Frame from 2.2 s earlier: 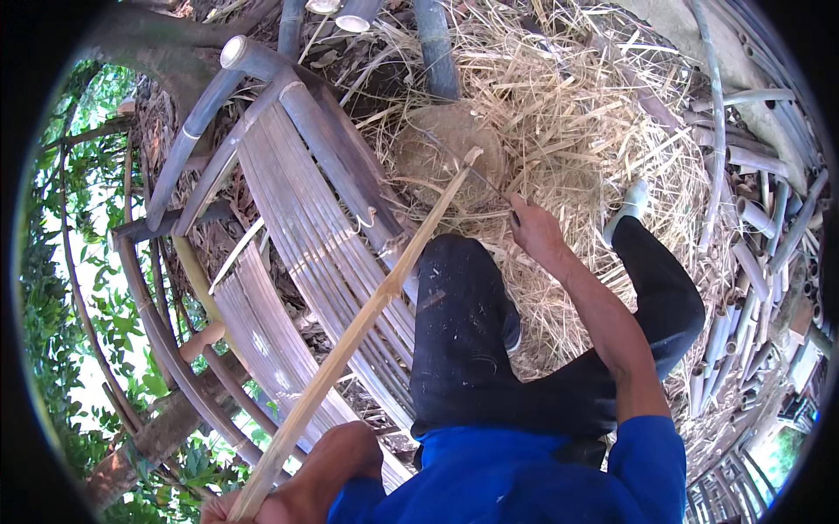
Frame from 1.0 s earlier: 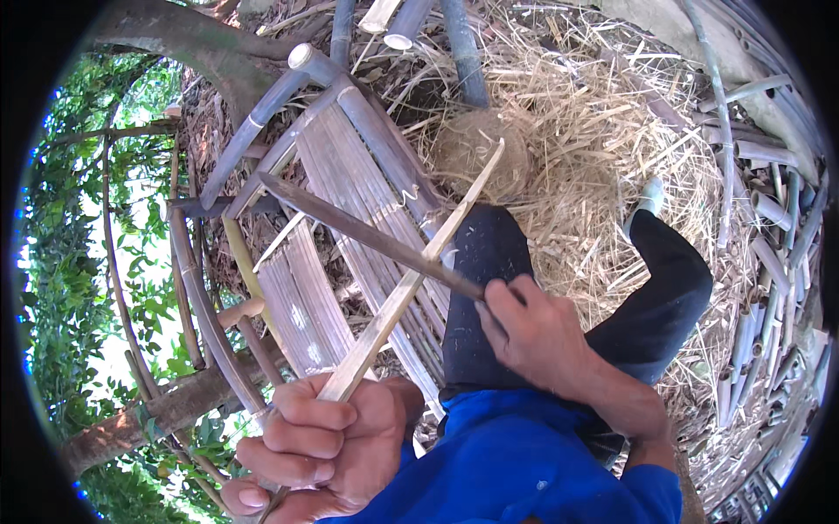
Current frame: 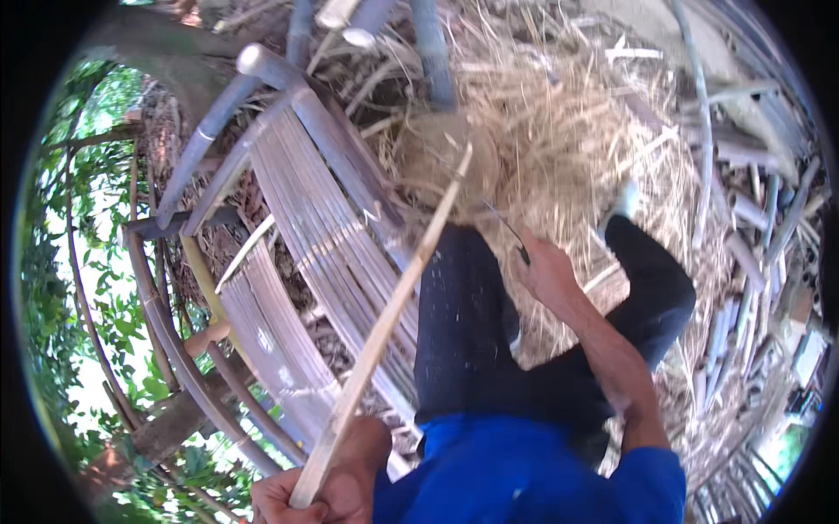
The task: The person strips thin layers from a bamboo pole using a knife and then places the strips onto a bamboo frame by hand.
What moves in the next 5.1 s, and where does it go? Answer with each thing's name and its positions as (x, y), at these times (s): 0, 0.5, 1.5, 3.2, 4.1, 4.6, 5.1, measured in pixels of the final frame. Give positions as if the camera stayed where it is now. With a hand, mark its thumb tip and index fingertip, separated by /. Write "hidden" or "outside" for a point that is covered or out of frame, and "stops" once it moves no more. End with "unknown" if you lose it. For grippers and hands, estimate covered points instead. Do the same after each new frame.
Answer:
long pale bamboo strip: (397, 304) (390, 295) (370, 254) (426, 228) (426, 217) (416, 216) (340, 23)
long knife with black handle: (498, 217) (496, 208) (502, 194) (479, 193) (484, 181) (472, 158) (577, 96)
left hand: outside outside (147, 517)/(141, 469) (205, 448)/(229, 375) (256, 483)/(237, 417) (202, 465)/(214, 407) (426, 96)/(424, 74)
right hand: (515, 252)/(520, 239) (501, 226)/(506, 216) (509, 216)/(518, 206) (477, 206)/(488, 185) (486, 193)/(496, 186) (492, 198)/(504, 192) (576, 160)/(587, 157)

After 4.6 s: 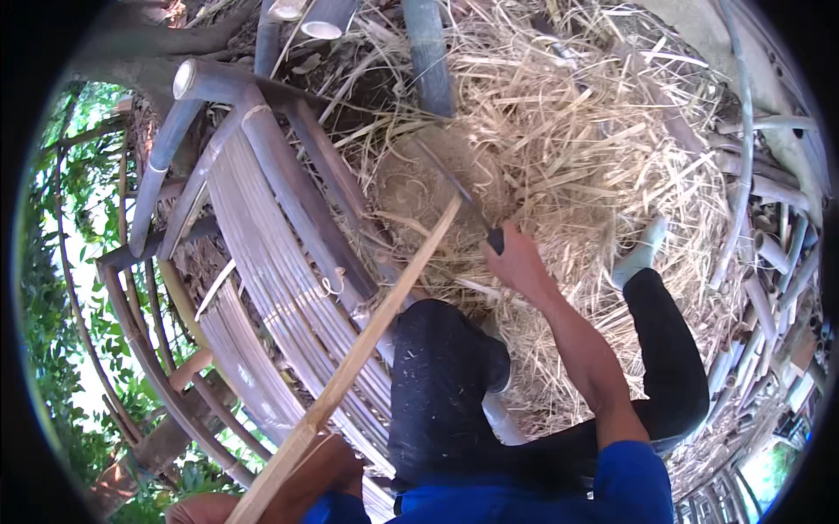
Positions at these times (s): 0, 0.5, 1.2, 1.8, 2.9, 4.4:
long pale bamboo strip: (366, 341) (153, 127) (227, 374) (513, 330) (518, 322) (487, 361)
long knife with black handle: (461, 191) (616, 154) (690, 326) (438, 446) (433, 440) (723, 230)
right hand: (483, 245)/(499, 236) (596, 255)/(613, 243) (634, 404)/(638, 383) (448, 480)/(512, 448) (456, 460)/(499, 422) (708, 316)/(694, 263)

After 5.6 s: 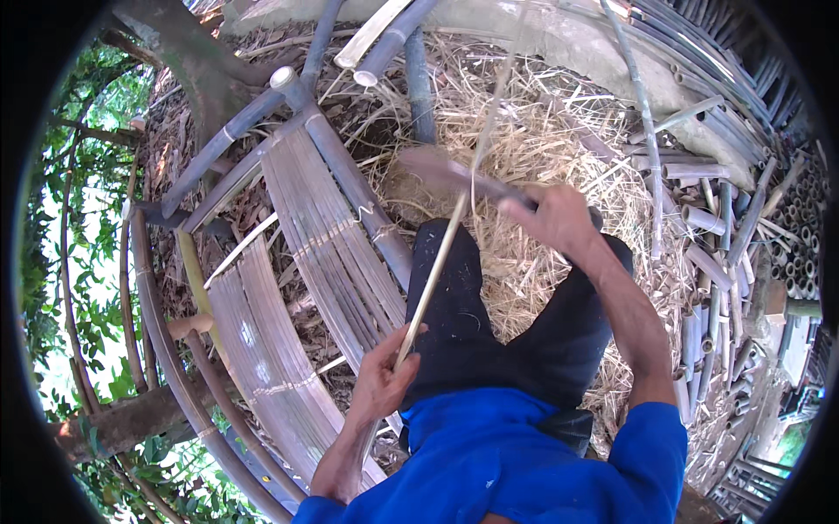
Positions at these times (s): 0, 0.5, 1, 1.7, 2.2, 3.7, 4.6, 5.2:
long pale bamboo strip: (467, 194) (422, 316) (316, 303) (329, 310) (377, 324) (438, 257) (423, 294) (424, 302)
long knife with black handle: (485, 187) (553, 151) (530, 160) (489, 252) (453, 280) hidden (472, 231) (415, 275)
left hand: (419, 361)/(421, 331) (361, 413)/(366, 391) (298, 302)/(318, 265) (117, 510)/(147, 505) (238, 514)/(269, 465) (269, 458)/(318, 451) outside/(308, 503) outside/(331, 483)
right hand: (507, 199)/(529, 203) (527, 157)/(529, 177) (498, 169)/(498, 192) (522, 294)/(516, 268) (481, 312)/(489, 307) (512, 235)/(513, 228) (502, 285)/(508, 274) (475, 339)/(479, 329)

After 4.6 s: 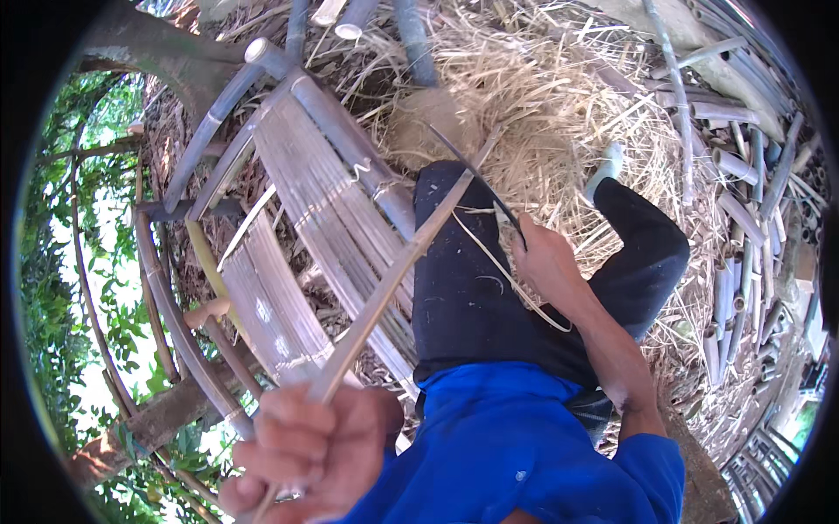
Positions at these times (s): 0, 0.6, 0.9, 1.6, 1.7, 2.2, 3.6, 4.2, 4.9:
long pale bamboo strip: (397, 272) (400, 281) (407, 278) (429, 242) (425, 240) (418, 246) (439, 278) (445, 283) (447, 253)
long knife with black handle: (480, 181) (409, 240) (408, 228) (448, 204) (452, 202) (473, 190) (388, 292) (492, 193) (425, 219)
left hand: outside/(272, 508) outside/(289, 492) outside/(303, 489) (275, 521)/(307, 499) (266, 512)/(306, 499) outside/(285, 507) (341, 512)/(363, 484) outside/(375, 478) (374, 478)/(367, 474)
right hand: (517, 240)/(524, 227) (481, 307)/(485, 297) (482, 285)/(485, 277) (515, 200)/(517, 192) (525, 189)/(526, 181) (510, 225)/(515, 216) (496, 293)/(497, 284) (536, 251)/(537, 240) (504, 252)/(506, 242)

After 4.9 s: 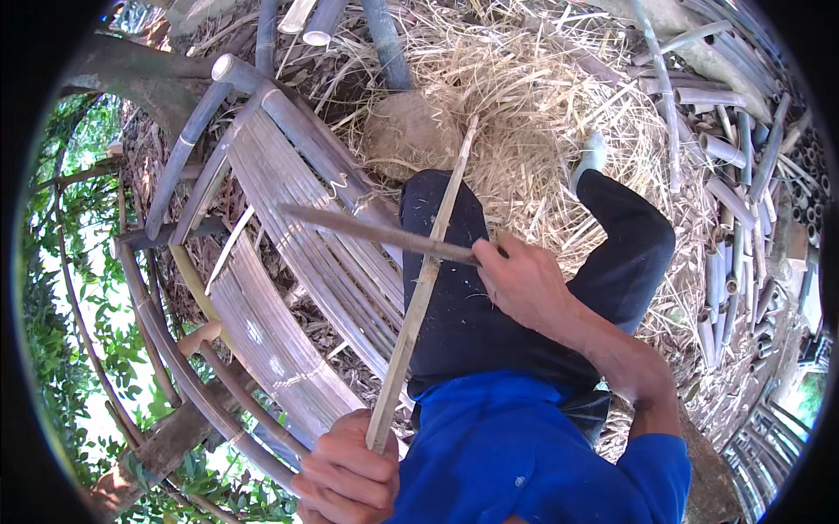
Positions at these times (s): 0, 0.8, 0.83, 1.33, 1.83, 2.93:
long pale bamboo strip: (422, 295) (443, 263) (431, 268) (431, 286) (425, 277) (310, 217)
long knife with black handle: (400, 240) (489, 140) (479, 142) (412, 240) hidden (467, 192)
left hand: outside/(368, 516) outside outside outside outside (162, 518)/(181, 448)
right hand: (486, 268)/(486, 257) (510, 171)/(507, 164) (510, 172)/(507, 165) (484, 280)/(489, 272) (491, 193)/(494, 184) (462, 207)/(474, 186)

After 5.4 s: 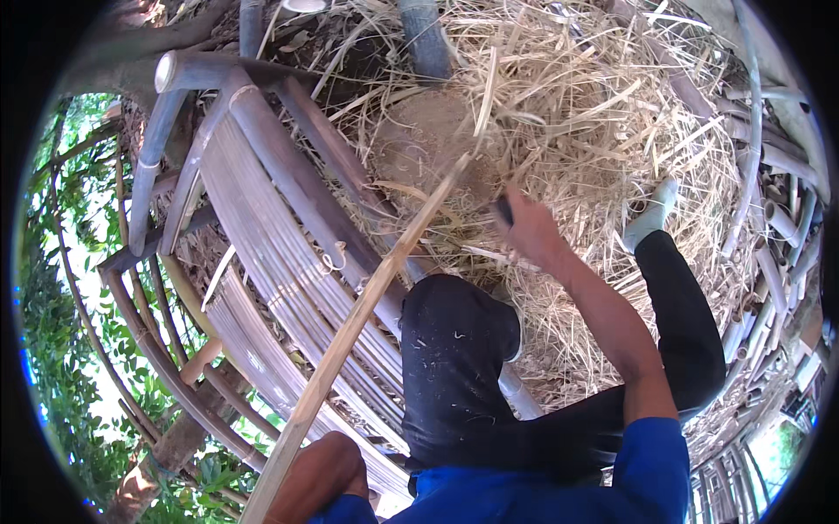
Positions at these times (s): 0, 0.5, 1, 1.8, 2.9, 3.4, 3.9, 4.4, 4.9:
long pale bamboo strip: hidden hidden hidden (330, 376) (329, 369) (308, 376) (285, 383) (260, 391) (195, 511)
long knife with black handle: (496, 196) (411, 211) (506, 187) (382, 303) (458, 260) (356, 324) (429, 182) (532, 186) (386, 424)
right hand: (492, 214)/(503, 201) (476, 258)/(488, 235) (518, 206)/(530, 194) (446, 319)/(461, 305) (461, 279)/(482, 258) (443, 322)/(461, 297) (484, 222)/(498, 207) (516, 203)/(533, 188) (368, 449)/(336, 403)

